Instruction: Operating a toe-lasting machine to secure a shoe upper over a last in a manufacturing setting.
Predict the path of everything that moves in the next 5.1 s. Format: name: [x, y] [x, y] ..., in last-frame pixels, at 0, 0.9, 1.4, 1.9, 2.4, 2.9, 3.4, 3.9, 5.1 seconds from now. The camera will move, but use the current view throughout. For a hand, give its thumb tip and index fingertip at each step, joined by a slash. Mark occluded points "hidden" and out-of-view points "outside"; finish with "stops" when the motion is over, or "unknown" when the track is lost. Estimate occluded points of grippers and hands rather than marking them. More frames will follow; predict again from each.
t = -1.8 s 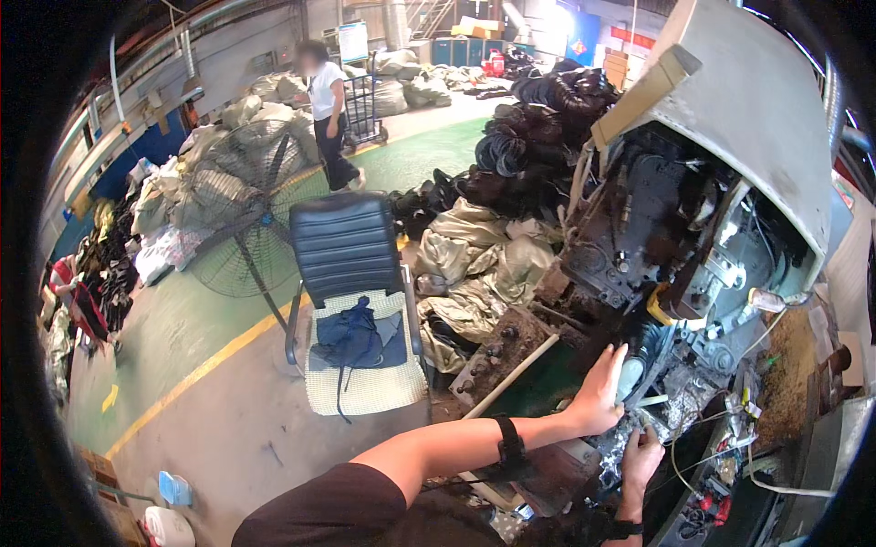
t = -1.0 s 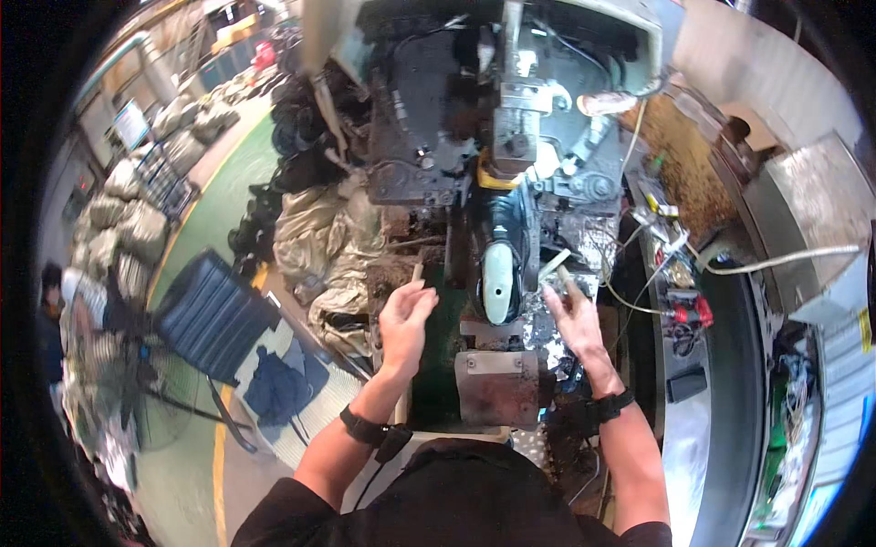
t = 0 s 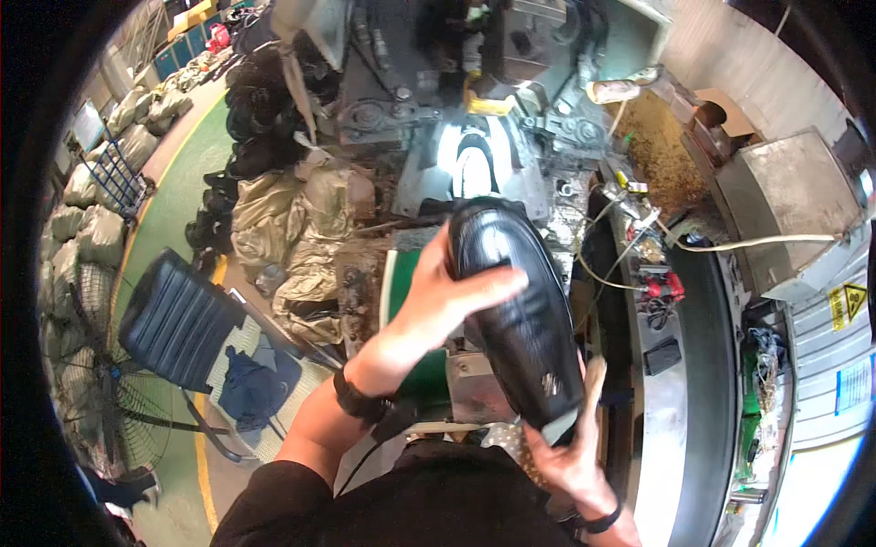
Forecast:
black leather shoe on a green last: [515, 315] [627, 457] outside stops
left hand: [517, 276]/[506, 223] [672, 408]/[666, 407] [594, 385]/[586, 377] [646, 403]/[648, 398] [631, 385]/[664, 393] [633, 379]/[668, 388] [632, 375]/[667, 385] [632, 377]/[667, 384] [639, 398]/[667, 408]
right hand: [533, 428]/[604, 360] [700, 491]/[697, 482] [669, 483]/[675, 483] [611, 503]/[643, 488] [628, 512]/[650, 508] [639, 502]/[659, 503] [637, 502]/[656, 502] [636, 502]/[662, 503] [622, 518]/[630, 519]

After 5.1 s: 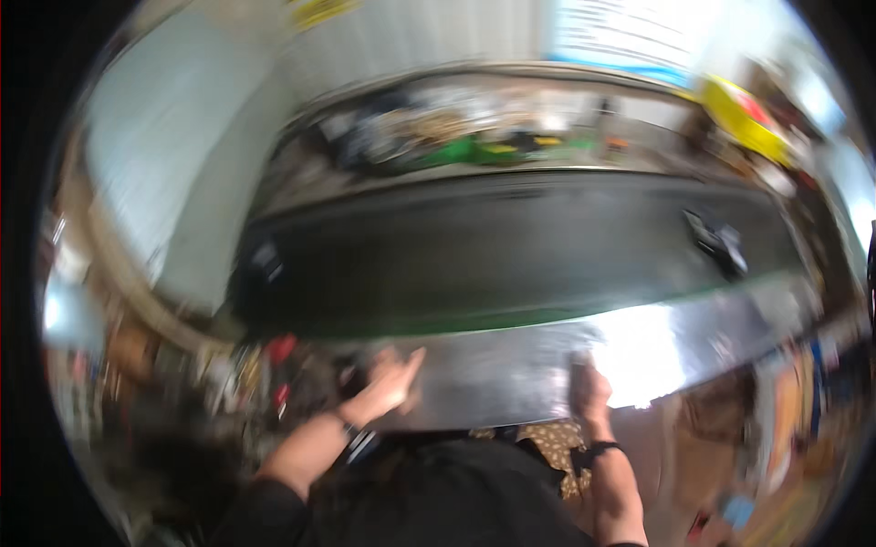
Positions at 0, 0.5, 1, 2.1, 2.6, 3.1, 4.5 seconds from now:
black leather shoe upper: [266, 260] [238, 277] [321, 290] [445, 313] [518, 315] [519, 359] [463, 394]
pale green shoe last: hidden hidden hidden [246, 299] [415, 348] [452, 373] [452, 373]
left hand: [406, 403]/[418, 351] [267, 301]/[240, 283] [241, 288]/[231, 289] [265, 314]/[246, 317] [442, 400]/[455, 387] [424, 332]/[455, 320] [445, 328]/[446, 329]
right hand: [575, 372]/[579, 357] [555, 342]/[562, 314] [385, 305]/[415, 290] [527, 331]/[522, 324] [600, 342]/[581, 337] [618, 389]/[597, 373] [522, 455]/[526, 439]

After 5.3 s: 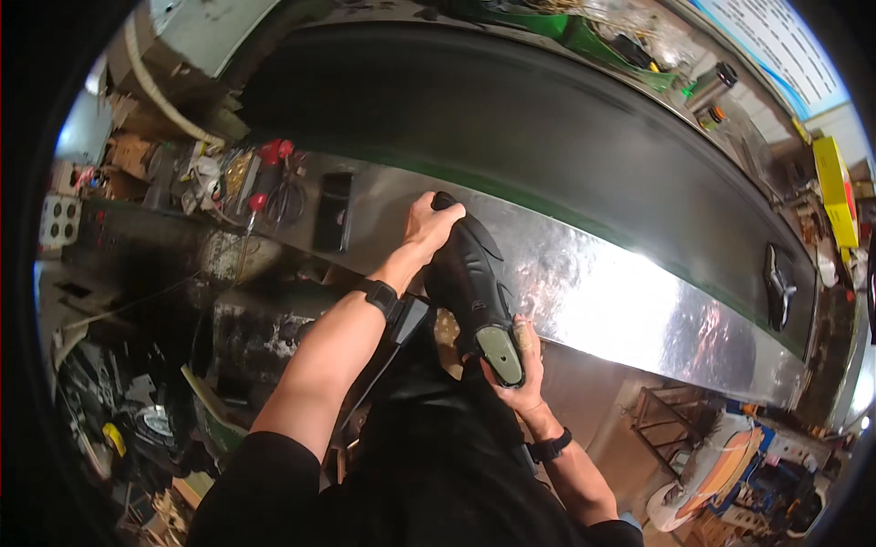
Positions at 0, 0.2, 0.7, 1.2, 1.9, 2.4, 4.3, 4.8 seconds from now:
black leather shoe upper: [471, 280] [430, 283] [238, 410] [185, 457] [181, 428] stops
pale green shoe last: [493, 342] [457, 371] [304, 473] [209, 487] [206, 465] [205, 459] stops
left hand: [462, 208]/[449, 203] [401, 199]/[393, 192] [176, 381]/[168, 363] [174, 480]/[177, 466] [191, 450]/[194, 443] [191, 446]/[190, 435] [290, 470]/[305, 459] [247, 493]/[249, 493]
right hand: [483, 363]/[523, 320] [490, 386]/[527, 291] [254, 394]/[250, 360] [192, 430]/[191, 425] [189, 416]/[188, 403] [188, 409]/[188, 398] [266, 312]/[266, 301] [255, 289]/[256, 249]

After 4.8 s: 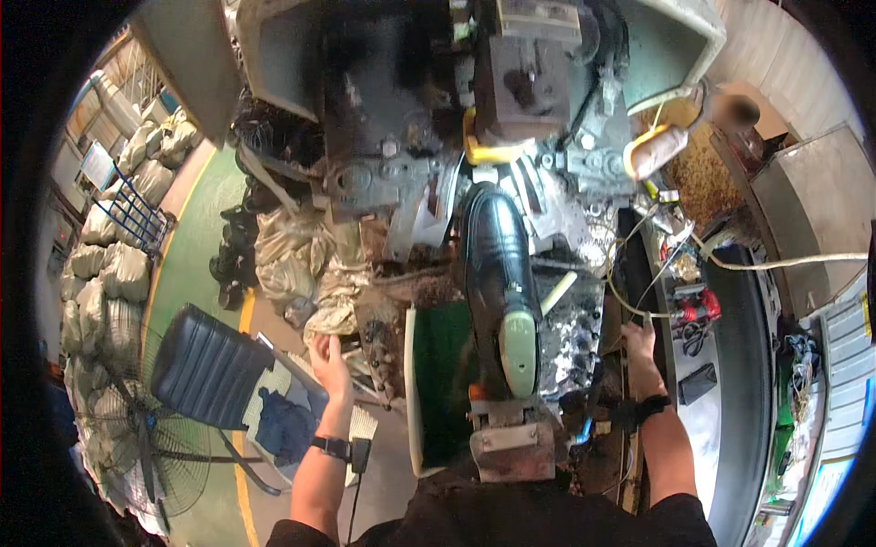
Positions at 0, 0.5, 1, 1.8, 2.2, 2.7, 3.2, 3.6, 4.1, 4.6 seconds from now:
black leather shoe upper: [498, 273] [497, 257] [501, 266] [488, 259] [471, 267] [470, 266] [472, 269] [475, 268] [483, 277] [505, 283]
pale green shoe last: [517, 349] [517, 331] [522, 336] [494, 303] [461, 304] [454, 302] [451, 308] [456, 311] [490, 321] [526, 330]
left hand: [339, 336]/[329, 331] [453, 256]/[496, 254] [371, 340]/[368, 332] [529, 338]/[468, 279] [514, 344]/[462, 280] [527, 340]/[464, 278] [512, 351]/[459, 291] [514, 348]/[459, 292] [397, 348]/[389, 326] [387, 313]/[387, 296]
right hand: [617, 321]/[639, 306] [538, 262]/[515, 253] [563, 349]/[568, 319] [553, 344]/[555, 320] [548, 341]/[549, 317] [545, 335]/[545, 317] [545, 335]/[546, 315] [553, 334]/[553, 322] [575, 328]/[570, 295] [491, 361]/[559, 290]

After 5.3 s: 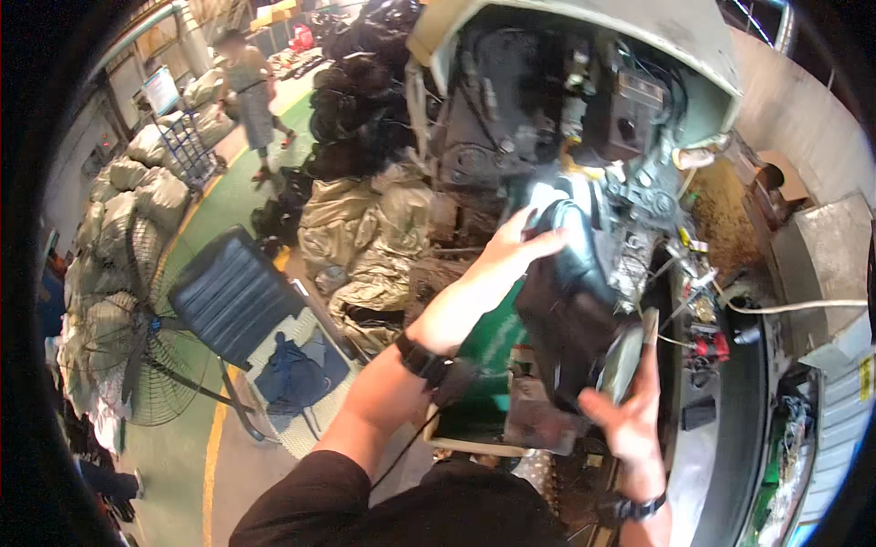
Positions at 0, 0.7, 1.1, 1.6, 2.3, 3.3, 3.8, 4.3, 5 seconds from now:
black leather shoe upper: [575, 301] [670, 437] [702, 486] [720, 511] outside stops
pale green shoe last: [620, 362] [665, 538] [669, 503] [684, 519] hidden hidden hidden hidden hidden
black leather shoe upper: [738, 320] [738, 320] [738, 320] [738, 320] [738, 320] [664, 453] [650, 506] outside [624, 481]
pale green shoe last: hidden hidden hidden hidden hidden hidden [735, 328] [709, 488] [678, 519]
left hand: [564, 243]/[542, 212] [683, 353]/[699, 351] [757, 432]/[756, 436] [768, 474]/[769, 466] [682, 435]/[690, 427] [728, 314]/[727, 302] [718, 335]/[724, 311] [676, 511]/[681, 517] [716, 464]/[708, 463]
right hand: [587, 395]/[641, 318] [639, 541]/[696, 516] [693, 510]/[686, 489] [703, 528]/[701, 509] outside [715, 479]/[706, 490] [687, 544]/[677, 543] outside [657, 514]/outside

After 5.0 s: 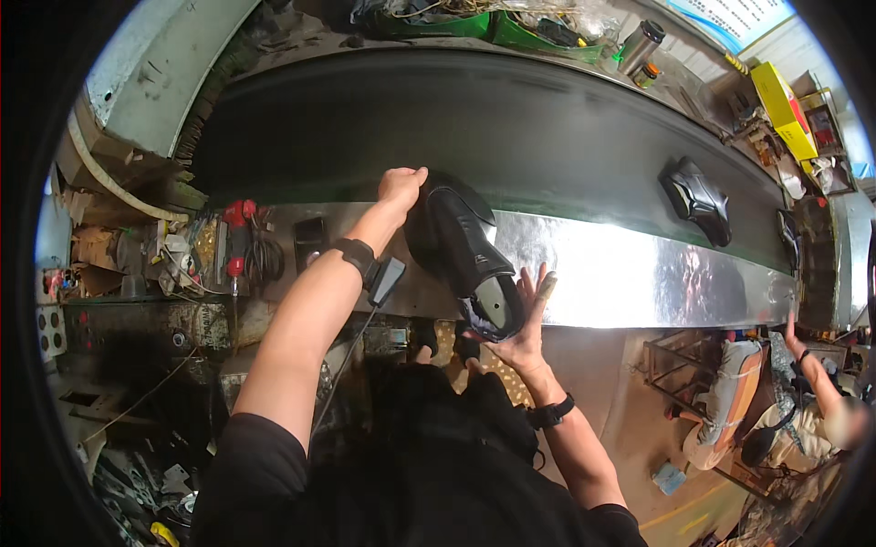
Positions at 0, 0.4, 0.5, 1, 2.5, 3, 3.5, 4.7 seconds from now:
black leather shoe upper: [463, 249] [474, 284] [474, 289] [438, 288] [239, 458] [238, 464] [238, 465] [264, 425]
pale green shoe last: [489, 297] [509, 339] [511, 343] [479, 372] [253, 519] [263, 516] [271, 512] [334, 435]
left hand: [429, 168]/[427, 177] [456, 215]/[428, 213] [472, 226]/[434, 212] [387, 218]/[377, 214] [231, 527]/[232, 516] [236, 515]/[236, 508] [240, 505]/[238, 495] [343, 500]/[347, 479]
right hand: [471, 334]/[557, 280] [502, 366]/[543, 309] [502, 362]/[541, 310] [492, 362]/[521, 273] [221, 487]/[217, 476] [220, 482]/[218, 473] [219, 478]/[218, 469] [277, 380]/[275, 338]

